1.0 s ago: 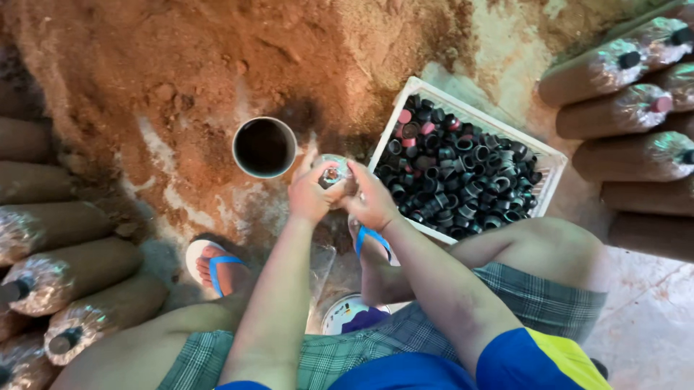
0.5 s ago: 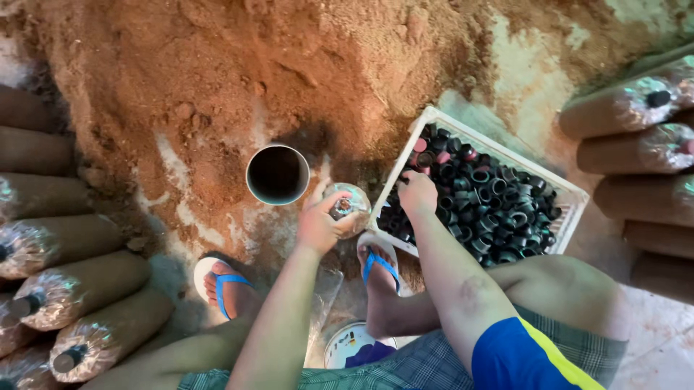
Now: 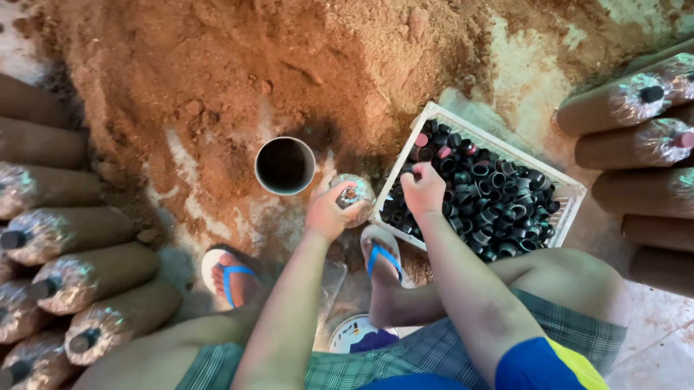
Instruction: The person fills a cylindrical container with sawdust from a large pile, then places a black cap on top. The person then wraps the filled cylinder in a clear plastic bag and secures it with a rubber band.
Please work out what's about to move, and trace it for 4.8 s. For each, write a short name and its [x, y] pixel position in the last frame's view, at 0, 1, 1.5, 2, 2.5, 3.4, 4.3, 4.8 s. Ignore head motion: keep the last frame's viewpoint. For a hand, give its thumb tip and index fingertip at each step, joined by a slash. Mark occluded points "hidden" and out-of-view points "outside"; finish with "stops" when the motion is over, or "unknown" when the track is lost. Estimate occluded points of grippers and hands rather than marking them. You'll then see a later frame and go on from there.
sawdust-filled clear plastic bag: [351, 198] [348, 205] [347, 204] [348, 207] [348, 208] [326, 218] outside outside
black plastic cap: [411, 171] [345, 204] [349, 202] [352, 205] [351, 204] [324, 207] outside outside
left hand: [364, 204]/[357, 184] [363, 210]/[353, 184] [347, 200]/[332, 178] [349, 200]/[327, 186] [356, 200]/[332, 187] [313, 202]/[299, 203] outside outside
right hand: [409, 174]/[410, 170] [343, 186]/[351, 180] [338, 189]/[358, 178] [340, 194]/[349, 178] [348, 196]/[356, 179] [318, 204]/[329, 186] outside outside

